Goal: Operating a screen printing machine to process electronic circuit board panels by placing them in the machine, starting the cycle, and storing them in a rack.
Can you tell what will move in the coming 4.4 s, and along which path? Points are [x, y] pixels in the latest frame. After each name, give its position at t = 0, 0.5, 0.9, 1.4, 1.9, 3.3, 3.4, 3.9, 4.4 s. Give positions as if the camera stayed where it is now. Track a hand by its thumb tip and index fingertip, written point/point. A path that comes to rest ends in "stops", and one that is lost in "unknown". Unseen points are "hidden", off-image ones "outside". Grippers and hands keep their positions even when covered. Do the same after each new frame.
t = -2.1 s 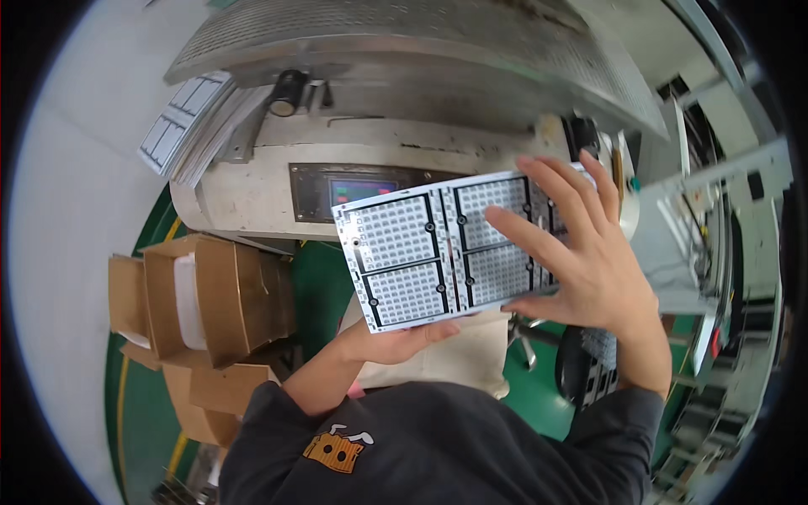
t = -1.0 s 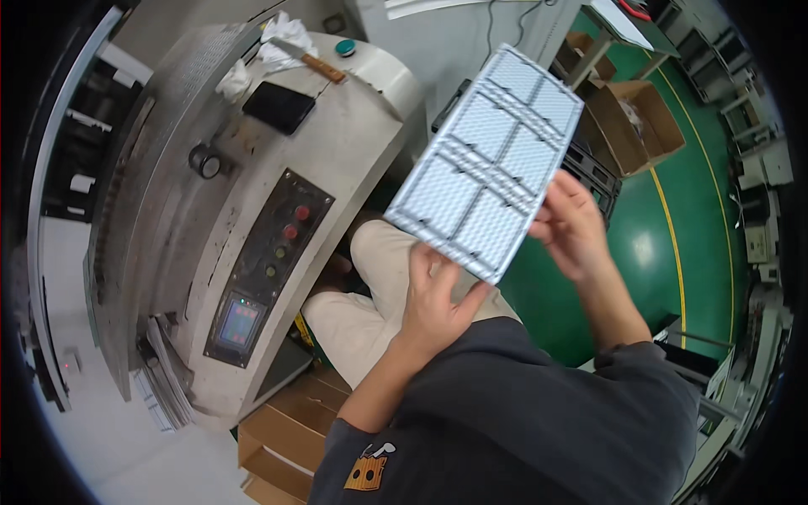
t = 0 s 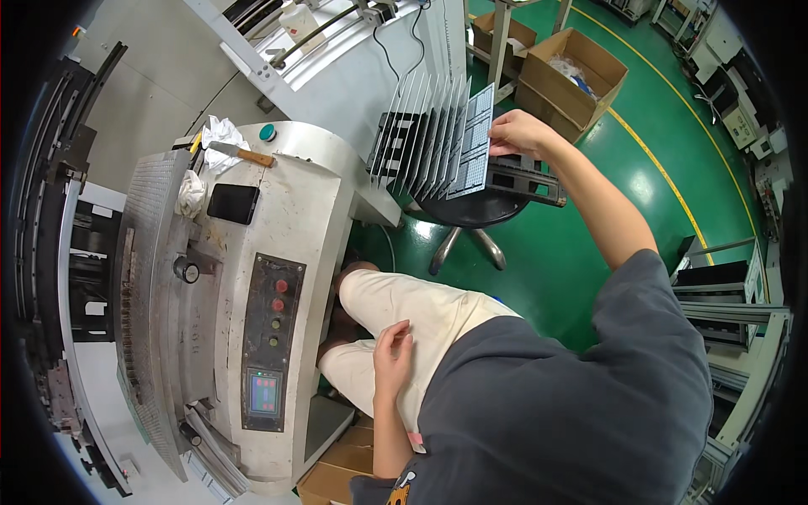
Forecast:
white circuit board panel: [475, 141] [471, 133] [473, 108] stops
white circuit board panel: [199, 471] [199, 471] [199, 471] [194, 472] [204, 480] [356, 341] [359, 346] [362, 321] [388, 336]
white paper sheet: hidden hidden hidden hidden hidden [282, 362] [289, 374] [313, 373] [333, 407]
left hand: [409, 337]/[407, 323] [413, 326]/[410, 312] [345, 357]/[334, 347] [232, 486]/[214, 488] [249, 495]/[235, 492] [362, 384]/[369, 388] [360, 383]/[367, 385] [354, 370]/[359, 356] [343, 380]/[352, 360]
right hand: [488, 132]/[483, 139] [484, 101]/[488, 106] [401, 311]/[392, 311] [408, 318]/[400, 319] [364, 360]/[356, 361] [365, 331]/[353, 327] [367, 332]/[353, 326] [370, 310]/[346, 298] [380, 318]/[370, 312]

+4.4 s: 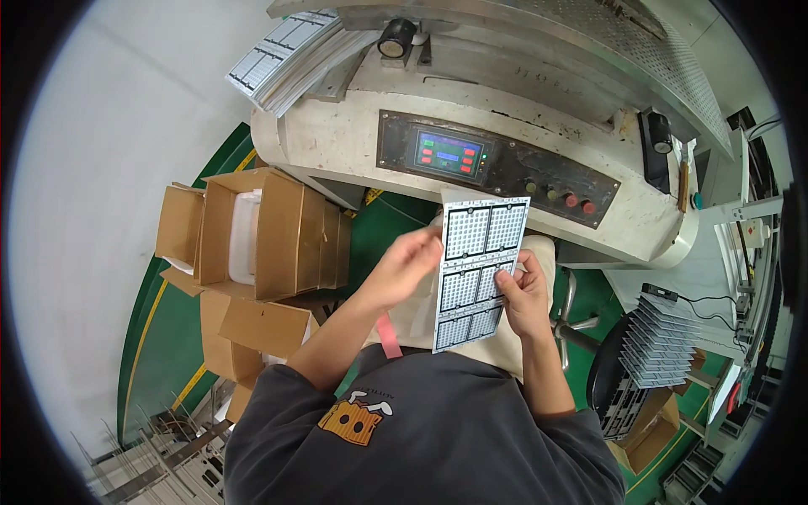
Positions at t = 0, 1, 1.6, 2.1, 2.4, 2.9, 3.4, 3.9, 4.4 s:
white circuit board panel: [477, 278] [458, 265] [470, 265] [530, 211] [608, 200] outside outside outside outside
white paper sheet: [437, 252] [267, 377] [276, 367] [264, 371] hidden hidden hidden hidden hidden
left hand: [440, 238]/[459, 244] [265, 393]/[269, 396] [255, 359]/[249, 362] [480, 280]/[496, 267] [506, 221]/[523, 218] outside outside outside outside
right hand: [497, 272]/[503, 260] [481, 260]/[476, 254] [494, 260]/[487, 253] [570, 233]/[570, 212] [688, 244]/[698, 218] [638, 4]/[643, 4] outside/[621, 2] outside [620, 7]/[632, 4]

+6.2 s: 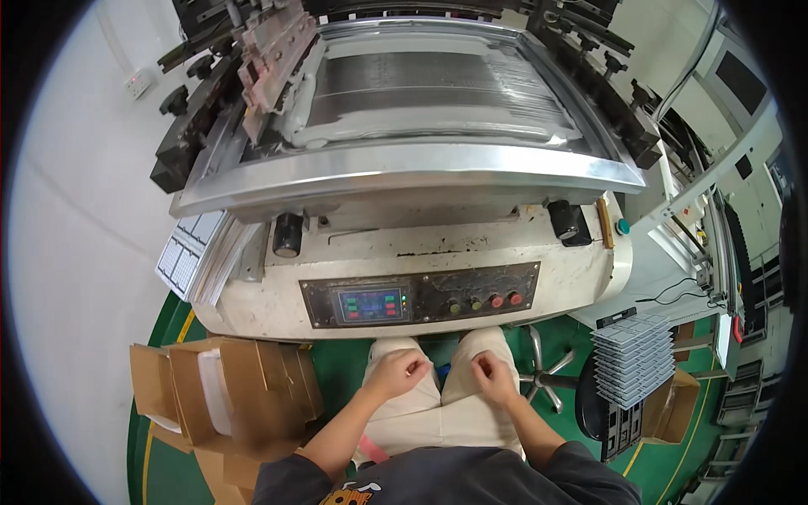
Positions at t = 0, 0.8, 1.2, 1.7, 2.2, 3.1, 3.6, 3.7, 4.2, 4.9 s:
left hand: [419, 359]/[411, 362] [428, 363]/[420, 363] [421, 374]/[415, 366] [427, 361]/[427, 350] [419, 365]/[416, 347] [423, 358]/[413, 331] [421, 357]/[415, 332] [422, 358]/[421, 336] [424, 361]/[420, 352] [422, 361]/[418, 354]
right hand: [473, 364]/[477, 362] [452, 362]/[457, 363] [425, 363]/[427, 359] [394, 317]/[407, 309] [397, 318]/[411, 314] [390, 325]/[401, 321] [392, 321]/[402, 320] [392, 321]/[403, 320] [395, 315]/[410, 317] [396, 314]/[408, 314]

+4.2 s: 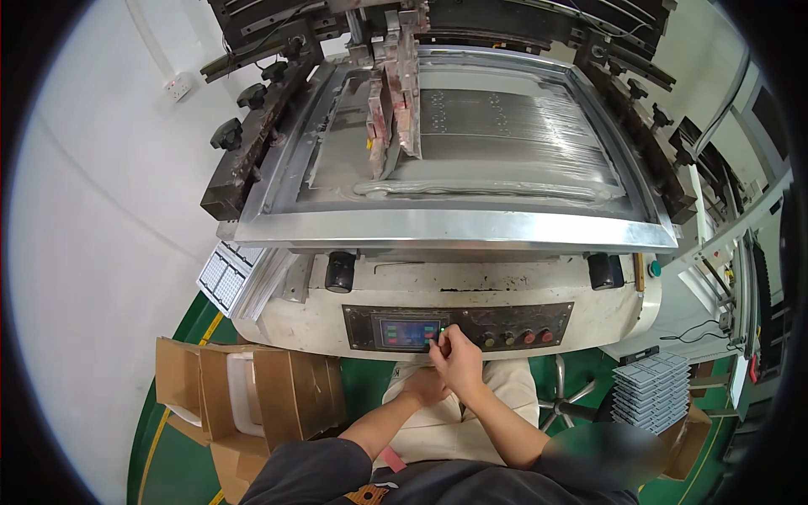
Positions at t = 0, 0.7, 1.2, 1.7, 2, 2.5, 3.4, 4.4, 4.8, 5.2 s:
left hand: [452, 383]/[449, 373] [450, 383]/[447, 375] [449, 382]/[448, 372] [450, 382]/[449, 371] [453, 379]/[450, 369] [452, 376]/[448, 366] [440, 399]/[441, 392] [405, 366]/[399, 344] [412, 367]/[406, 348] [478, 399]/[477, 392]
right hand: [433, 342]/[446, 345] [433, 341]/[445, 342] [432, 341]/[445, 341] [432, 341]/[444, 341] [432, 340]/[446, 342] [435, 354]/[446, 352] [486, 396]/[487, 385] [470, 413]/[478, 384] [477, 409]/[482, 384] [511, 365]/[507, 348]

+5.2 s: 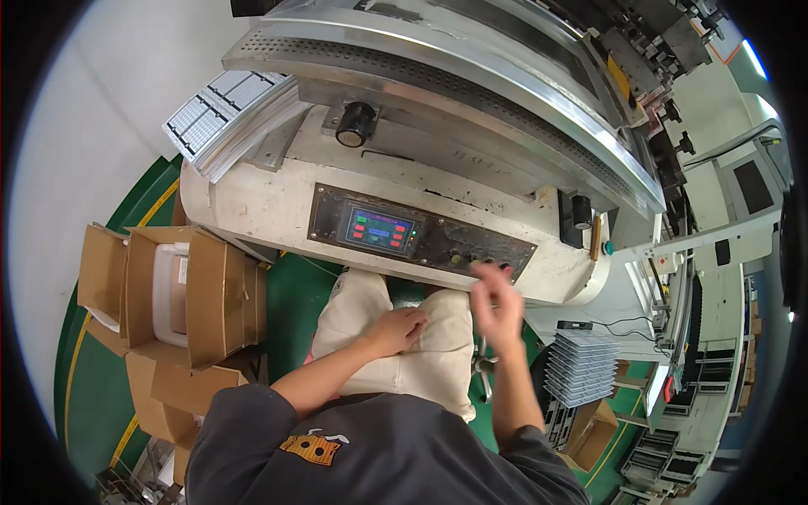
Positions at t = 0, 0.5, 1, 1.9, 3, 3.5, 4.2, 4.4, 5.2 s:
white circuit board panel: hidden [505, 48] [497, 39] [468, 244] [455, 295] [505, 357] [533, 361] [536, 358] [587, 398]
left hand: [421, 327]/[421, 319] [420, 323]/[419, 319] [425, 323]/[424, 319] [447, 337]/[462, 291] [418, 367]/[438, 340] [350, 316]/[381, 293] [346, 276]/[360, 270] [345, 280]/[359, 274] [293, 204]/[302, 190]
right hand: [476, 286]/[475, 267] [594, 189]/[598, 159] [524, 81]/[521, 25] [500, 309]/[485, 202] [448, 352]/[451, 317] [511, 402]/[511, 383] [545, 374]/[531, 377] [549, 367]/[535, 371] [332, 278]/[335, 268]

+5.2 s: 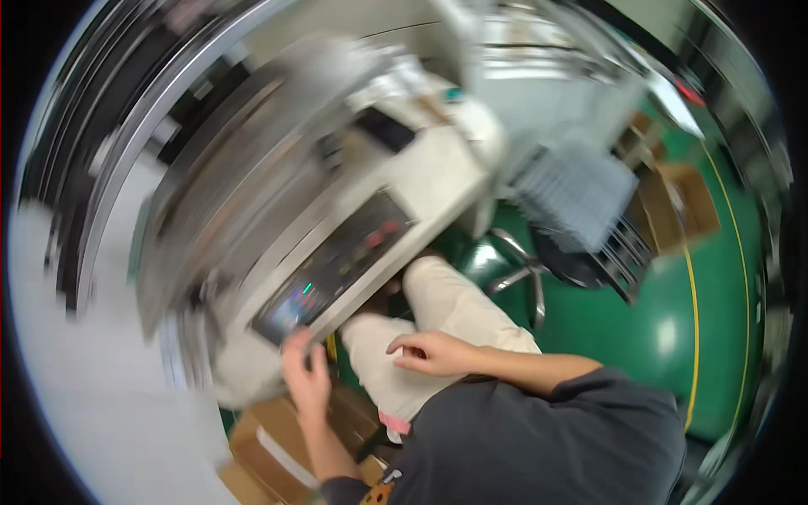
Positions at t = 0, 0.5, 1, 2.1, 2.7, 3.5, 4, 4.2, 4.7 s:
white circuit board panel: hidden [212, 422] [210, 429] [431, 383] [479, 329] [501, 333] [500, 321] [495, 321] [477, 356]
white paper sheet: hidden hidden hidden hidden hidden [471, 368] [447, 359] [440, 357] [384, 470]
left hand: [316, 351]/[308, 336] [247, 421]/[210, 425] [241, 421]/[223, 412] [417, 419]/[428, 415] [475, 374]/[464, 361] [443, 405]/[395, 354] [419, 382]/[409, 349] [448, 356]/[446, 339] [377, 504]/[375, 495]
right hand: [405, 358]/[397, 348] [516, 347]/[502, 343] [505, 344]/[491, 338] [451, 352]/[411, 339] [485, 306]/[480, 297] [508, 304]/[493, 303] [505, 293]/[498, 294] [501, 293]/[490, 294] [487, 335]/[467, 336]

